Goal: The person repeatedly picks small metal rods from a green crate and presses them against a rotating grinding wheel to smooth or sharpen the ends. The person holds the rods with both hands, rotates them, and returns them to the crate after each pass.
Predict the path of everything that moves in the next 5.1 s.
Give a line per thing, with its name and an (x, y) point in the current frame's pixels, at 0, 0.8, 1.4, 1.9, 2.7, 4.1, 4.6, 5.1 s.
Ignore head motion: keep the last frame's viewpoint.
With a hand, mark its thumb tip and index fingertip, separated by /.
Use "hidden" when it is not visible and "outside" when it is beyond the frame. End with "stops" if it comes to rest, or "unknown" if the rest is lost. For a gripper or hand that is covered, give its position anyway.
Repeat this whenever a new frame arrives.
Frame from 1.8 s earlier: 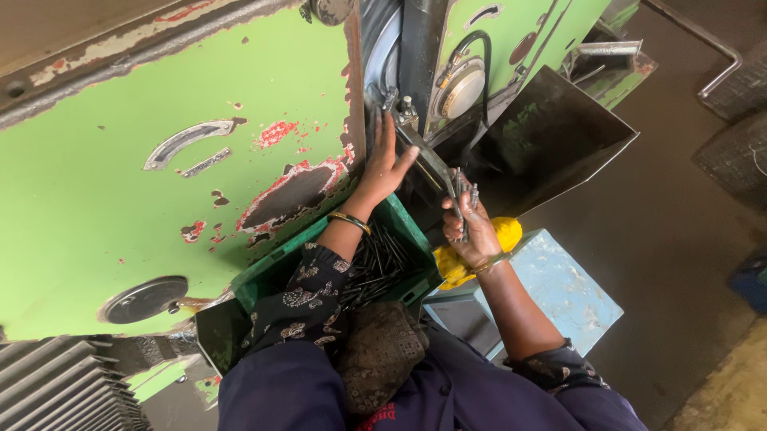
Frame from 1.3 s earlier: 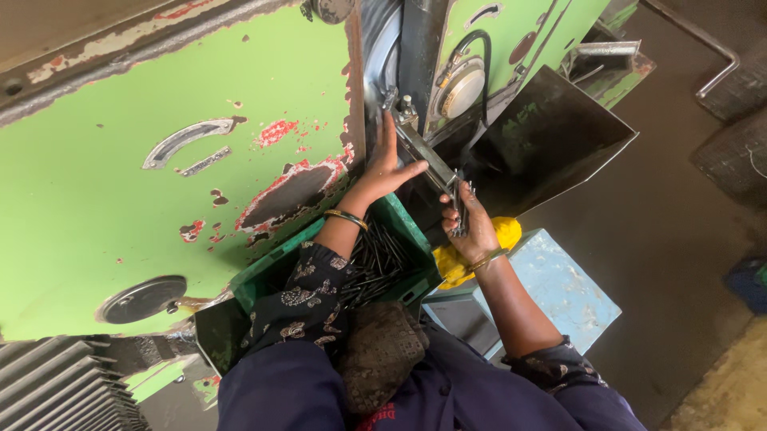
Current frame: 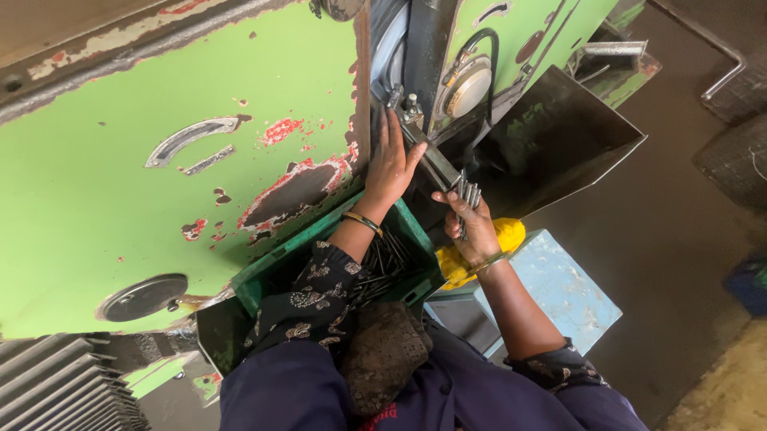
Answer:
left hand: (425, 144)/(387, 108) (410, 136)/(386, 105) (413, 145)/(387, 109) (434, 180)/(385, 110) (433, 176)/(386, 110) (413, 144)/(389, 110) (434, 179)/(386, 108) (417, 150)/(389, 112)
right hand: (455, 195)/(455, 193) (467, 187)/(460, 189) (476, 189)/(463, 178) (468, 192)/(456, 178) (484, 183)/(473, 177) (473, 187)/(460, 172) (468, 187)/(454, 177) (470, 189)/(463, 190)

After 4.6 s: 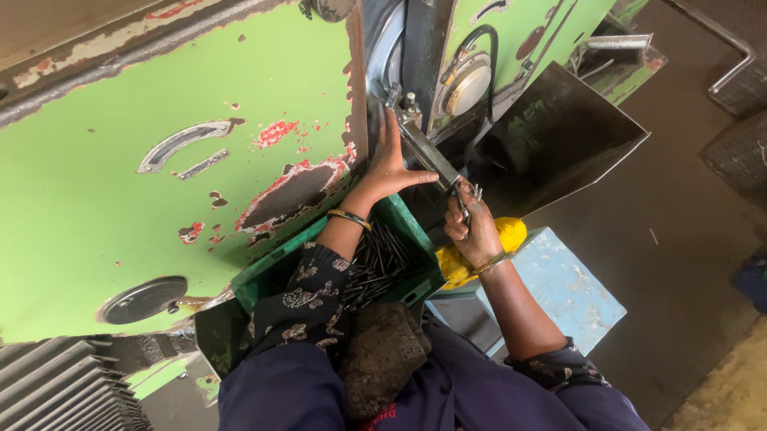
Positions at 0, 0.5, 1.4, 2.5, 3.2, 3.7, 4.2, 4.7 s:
left hand: (434, 179)/(385, 107) (417, 150)/(389, 111) (410, 142)/(385, 109) (415, 147)/(386, 109) (415, 143)/(388, 106) (437, 175)/(387, 107) (418, 148)/(387, 107) (427, 177)/(380, 107)
right hand: (468, 186)/(454, 177) (470, 188)/(463, 190) (475, 184)/(466, 178) (474, 186)/(466, 197) (472, 188)/(469, 184) (488, 186)/(486, 175) (489, 185)/(479, 171) (465, 189)/(451, 169)

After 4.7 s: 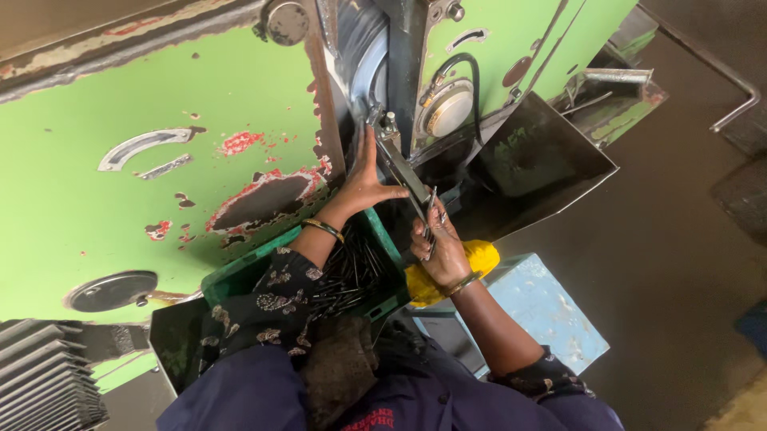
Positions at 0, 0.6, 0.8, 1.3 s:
left hand: (407, 195)/(365, 124) (391, 157)/(369, 119) (411, 198)/(367, 125) (398, 171)/(371, 127)
right hand: (438, 210)/(428, 189) (439, 210)/(433, 205) (443, 206)/(435, 204) (444, 207)/(440, 204)

